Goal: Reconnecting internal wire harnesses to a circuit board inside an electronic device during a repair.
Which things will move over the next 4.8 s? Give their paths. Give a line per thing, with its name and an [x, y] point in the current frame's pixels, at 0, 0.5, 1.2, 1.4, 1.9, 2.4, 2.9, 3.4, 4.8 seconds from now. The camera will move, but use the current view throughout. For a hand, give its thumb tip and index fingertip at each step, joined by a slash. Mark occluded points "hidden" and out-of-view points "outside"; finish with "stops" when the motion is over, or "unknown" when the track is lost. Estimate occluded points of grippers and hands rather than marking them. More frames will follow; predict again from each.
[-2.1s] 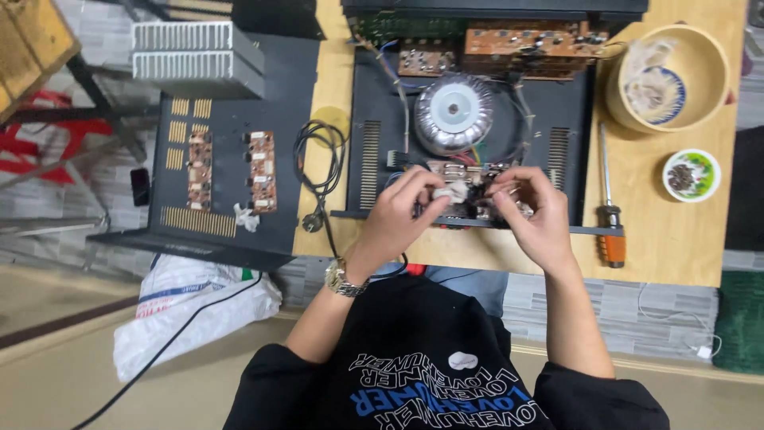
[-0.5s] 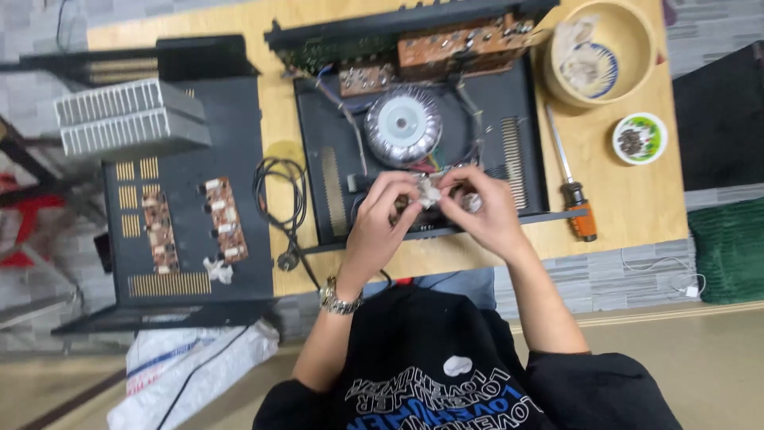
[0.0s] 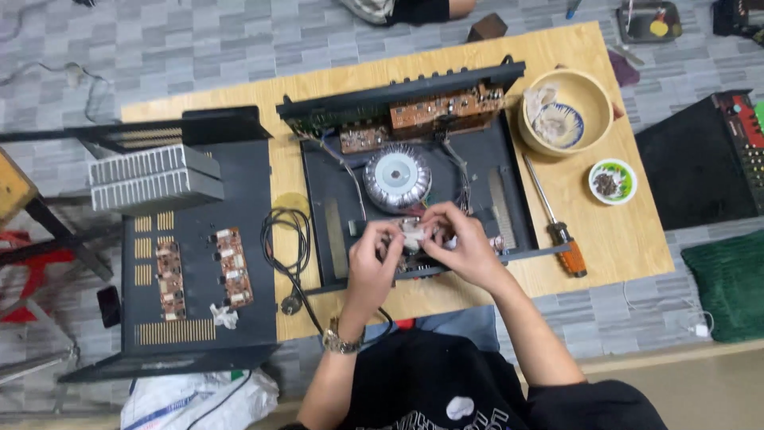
crumpled white cleaning wipe: [413, 238] [397, 227] [402, 231] [399, 234] [409, 235] [529, 204] [512, 210] [500, 203] [488, 204]
black ribbon cable with white connector: [481, 216] [481, 216] [481, 216] [481, 216] [481, 216] [481, 216] [479, 218] [475, 219] [463, 219]
left hand: [401, 238]/[400, 238] [375, 226]/[373, 222] [414, 243]/[402, 214] [403, 239]/[404, 217] [403, 236]/[406, 236] [479, 228]/[469, 205] [487, 219]/[489, 214] [479, 220]/[486, 215] [477, 218]/[476, 216]
right hand: [421, 242]/[420, 216] [414, 231]/[417, 213] [412, 230]/[408, 236] [405, 237]/[406, 226] [400, 240]/[392, 215] [534, 189]/[533, 187] [517, 205]/[511, 197] [507, 198]/[505, 200] [481, 210]/[482, 199]

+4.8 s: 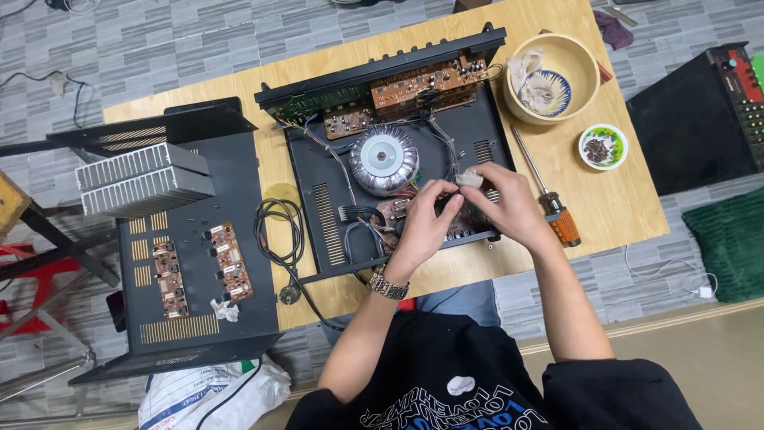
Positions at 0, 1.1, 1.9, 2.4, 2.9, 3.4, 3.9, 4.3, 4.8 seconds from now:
crumpled white cleaning wipe: [469, 179] [502, 172] [475, 192] [474, 184] [482, 186] [454, 190] [430, 193] stops
black ribbon cable with white connector: [446, 197] [451, 194] [445, 200] [445, 196] [448, 203] [449, 198] [412, 204] [455, 202] [456, 207]
left hand: [460, 195]/[459, 193] [453, 191]/[458, 190] [461, 194]/[461, 190] [453, 189]/[460, 177] [463, 209]/[466, 182] [456, 208]/[459, 189] [448, 209]/[451, 189] [448, 210]/[451, 189] [466, 215]/[456, 197]
right hand: [463, 187]/[464, 175] [517, 157]/[503, 154] [464, 196]/[464, 193] [465, 186]/[470, 194] [489, 180]/[489, 169] [465, 198]/[455, 187] [437, 206]/[427, 192] [466, 208]/[462, 204] [446, 206]/[441, 199]

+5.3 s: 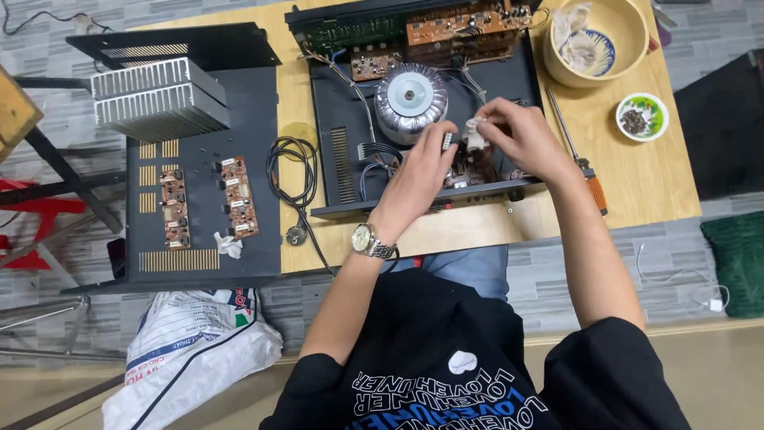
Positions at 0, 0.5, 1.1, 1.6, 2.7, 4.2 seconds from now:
crumpled white cleaning wipe: [474, 133] [469, 157] [469, 160] [464, 153] hidden hidden
left hand: [456, 146]/[459, 129] [441, 146]/[444, 136] [436, 148]/[440, 137] [437, 150]/[442, 139] [437, 143]/[434, 132] [448, 146]/[455, 138]
right hand: [479, 127]/[476, 121] [471, 162]/[470, 151] [470, 159]/[470, 154] [468, 158]/[469, 152] [454, 150]/[451, 144] [465, 154]/[463, 149]

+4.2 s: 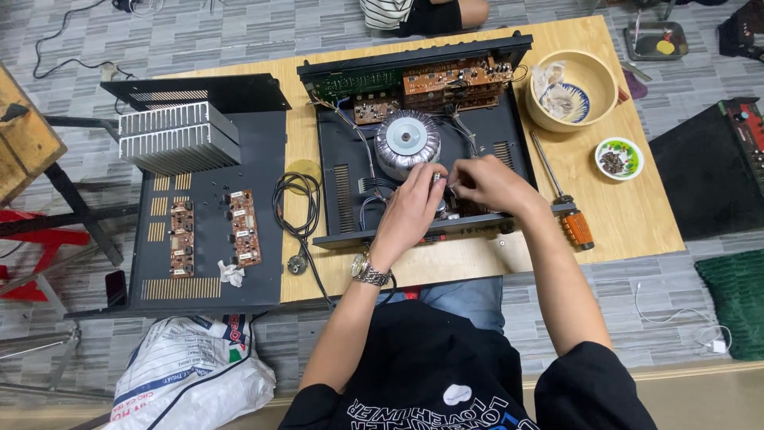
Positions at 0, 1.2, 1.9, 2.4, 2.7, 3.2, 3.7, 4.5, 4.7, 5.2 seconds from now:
crumpled white cleaning wipe: hidden hidden hidden [463, 153] [449, 168] [452, 191] [460, 184] [471, 172] [463, 178] [482, 165]
black ribbon cable with white connector: [439, 180] [441, 180] [448, 181] [457, 183] [457, 183] [476, 180] [485, 175] stops
left hand: [440, 181]/[447, 174] [447, 181]/[449, 175] [450, 189]/[456, 167] [453, 197]/[456, 149] [443, 181]/[449, 176] [444, 186]/[448, 165] [447, 189]/[459, 164] [472, 188]/[476, 175] [459, 198]/[472, 180] [474, 172]/[481, 157]
right hand: [457, 190]/[455, 185] [448, 190]/[452, 182] [455, 189]/[458, 184] [473, 147]/[469, 142] [459, 166]/[456, 154] [494, 171]/[495, 168] [503, 164]/[500, 157] stops

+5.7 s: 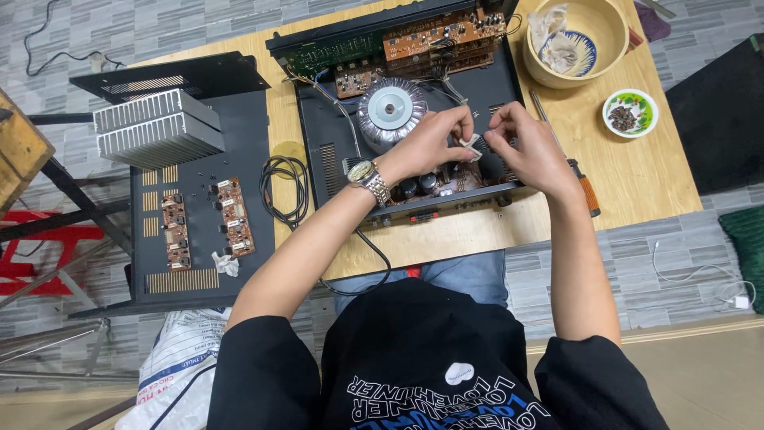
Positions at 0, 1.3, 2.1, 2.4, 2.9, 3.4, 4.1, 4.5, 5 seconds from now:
crumpled white cleaning wipe: [470, 146] [474, 136] [477, 145] [447, 161] [476, 143] [477, 141] [454, 161] [481, 140] [481, 133]
black ribbon cable with white connector: [480, 145] [469, 148] [484, 139] [471, 151] [466, 152] [475, 149] stops
left hand: [474, 160]/[471, 141] [471, 126]/[478, 121] [484, 148]/[485, 135] [450, 169]/[456, 151] [475, 134]/[481, 129] [482, 149]/[469, 139] [451, 175]/[450, 155] [491, 140]/[489, 115] [484, 127]/[474, 123]
right hand: [490, 137]/[492, 125] [492, 131]/[495, 121] [490, 136]/[493, 126] [490, 136]/[492, 125] [489, 138]/[490, 127] [485, 139]/[490, 129] [490, 137]/[491, 126] [491, 134]/[493, 124] [501, 124]/[495, 120]

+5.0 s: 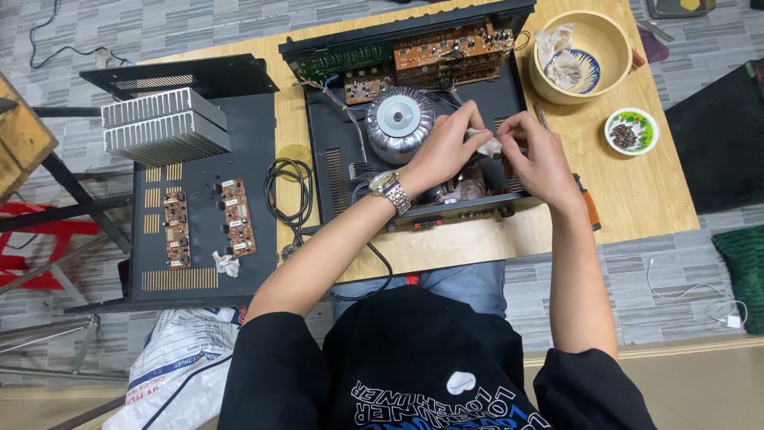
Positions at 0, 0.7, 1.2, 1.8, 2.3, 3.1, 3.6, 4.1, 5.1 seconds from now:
crumpled white cleaning wipe: [486, 143] [472, 165] [474, 155] [476, 142] [459, 160] hidden hidden hidden [374, 159]
black ribbon cable with white connector: [479, 159] [483, 155] [479, 155] [487, 151] [487, 159] hidden hidden [488, 143] [485, 153]
left hand: [489, 137]/[479, 134] [483, 174]/[474, 157] [447, 172]/[480, 134] [491, 161]/[491, 136] [459, 148]/[458, 147] [475, 152]/[491, 139] [497, 151]/[494, 144] [481, 146]/[486, 140] [353, 177]/[352, 161]
right hand: [505, 136]/[500, 131] [500, 140]/[501, 134] [501, 139]/[502, 133] [501, 139]/[501, 131] [515, 127]/[500, 135] [506, 131]/[493, 127] [485, 162]/[494, 132] [487, 143]/[486, 138] [380, 163]/[374, 149]

